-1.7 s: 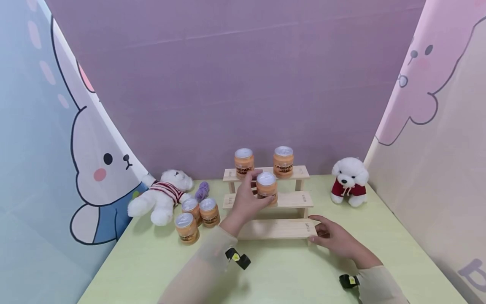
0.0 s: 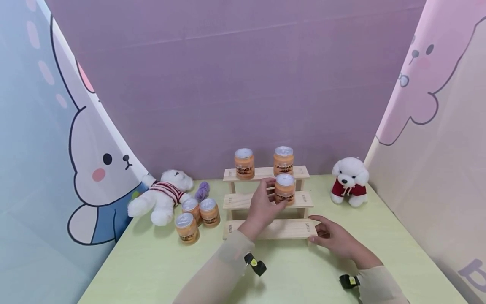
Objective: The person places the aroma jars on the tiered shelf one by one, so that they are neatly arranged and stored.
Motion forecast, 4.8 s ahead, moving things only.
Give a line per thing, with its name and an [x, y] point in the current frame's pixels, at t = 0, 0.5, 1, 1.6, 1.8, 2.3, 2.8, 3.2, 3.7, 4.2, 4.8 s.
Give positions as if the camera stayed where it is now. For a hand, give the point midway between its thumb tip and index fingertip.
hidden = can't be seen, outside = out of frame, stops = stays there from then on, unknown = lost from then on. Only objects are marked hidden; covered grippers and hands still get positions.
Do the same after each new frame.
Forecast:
left hand: [281, 191] [283, 191] [284, 190] [279, 191] [276, 192] [259, 198] [236, 205] [214, 210] [187, 217] [185, 223] [186, 227]

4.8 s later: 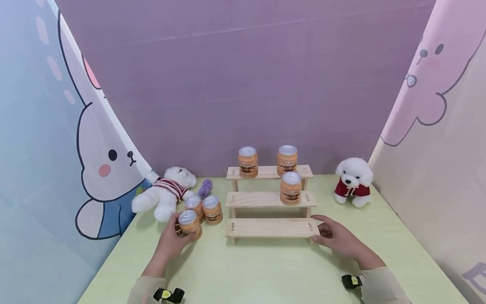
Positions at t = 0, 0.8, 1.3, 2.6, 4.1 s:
orange aroma jar: [190, 225] [190, 225] [188, 222] [214, 201] [246, 189]
left hand: [189, 224] [188, 224] [186, 221] [212, 200] [245, 187]

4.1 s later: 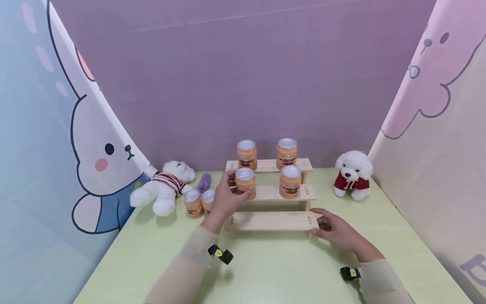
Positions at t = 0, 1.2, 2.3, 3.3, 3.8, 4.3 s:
left hand: [244, 182] [245, 184] [228, 185] [194, 193] [193, 198] [193, 198]

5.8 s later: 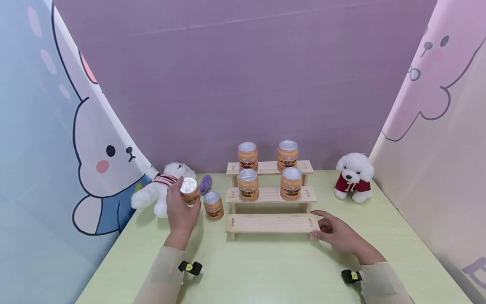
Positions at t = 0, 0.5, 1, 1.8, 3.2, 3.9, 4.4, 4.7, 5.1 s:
orange aroma jar: [191, 191] [198, 189] [212, 193] [241, 203] [277, 212] [283, 213] stops
left hand: [188, 187] [196, 186] [212, 190] [241, 201] [277, 209] [284, 212] stops

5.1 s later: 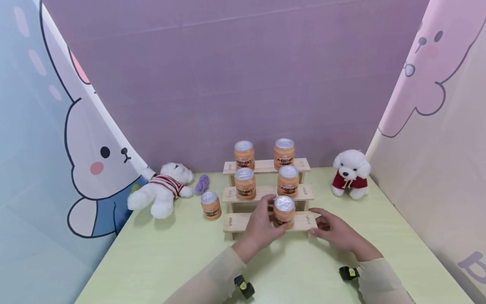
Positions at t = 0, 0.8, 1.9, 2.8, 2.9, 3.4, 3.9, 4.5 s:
left hand: [281, 211] [287, 214] [288, 213] [272, 213] [269, 213] [238, 207] [211, 196] [201, 195]

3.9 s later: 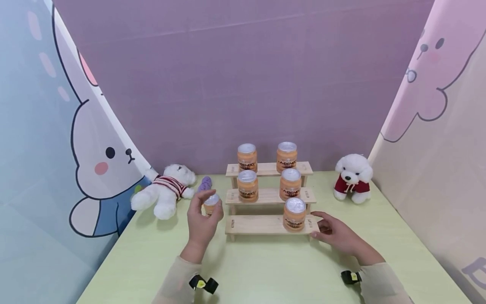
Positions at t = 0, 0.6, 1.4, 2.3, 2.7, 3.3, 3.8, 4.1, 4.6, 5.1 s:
orange aroma jar: [213, 206] [213, 206] [213, 206] [214, 206] [213, 206] [211, 202] [212, 199] [214, 200] [225, 206] [239, 211]
left hand: [214, 198] [204, 196] [211, 206] [210, 206] [210, 206] [210, 203] [210, 200] [212, 201] [224, 206] [238, 212]

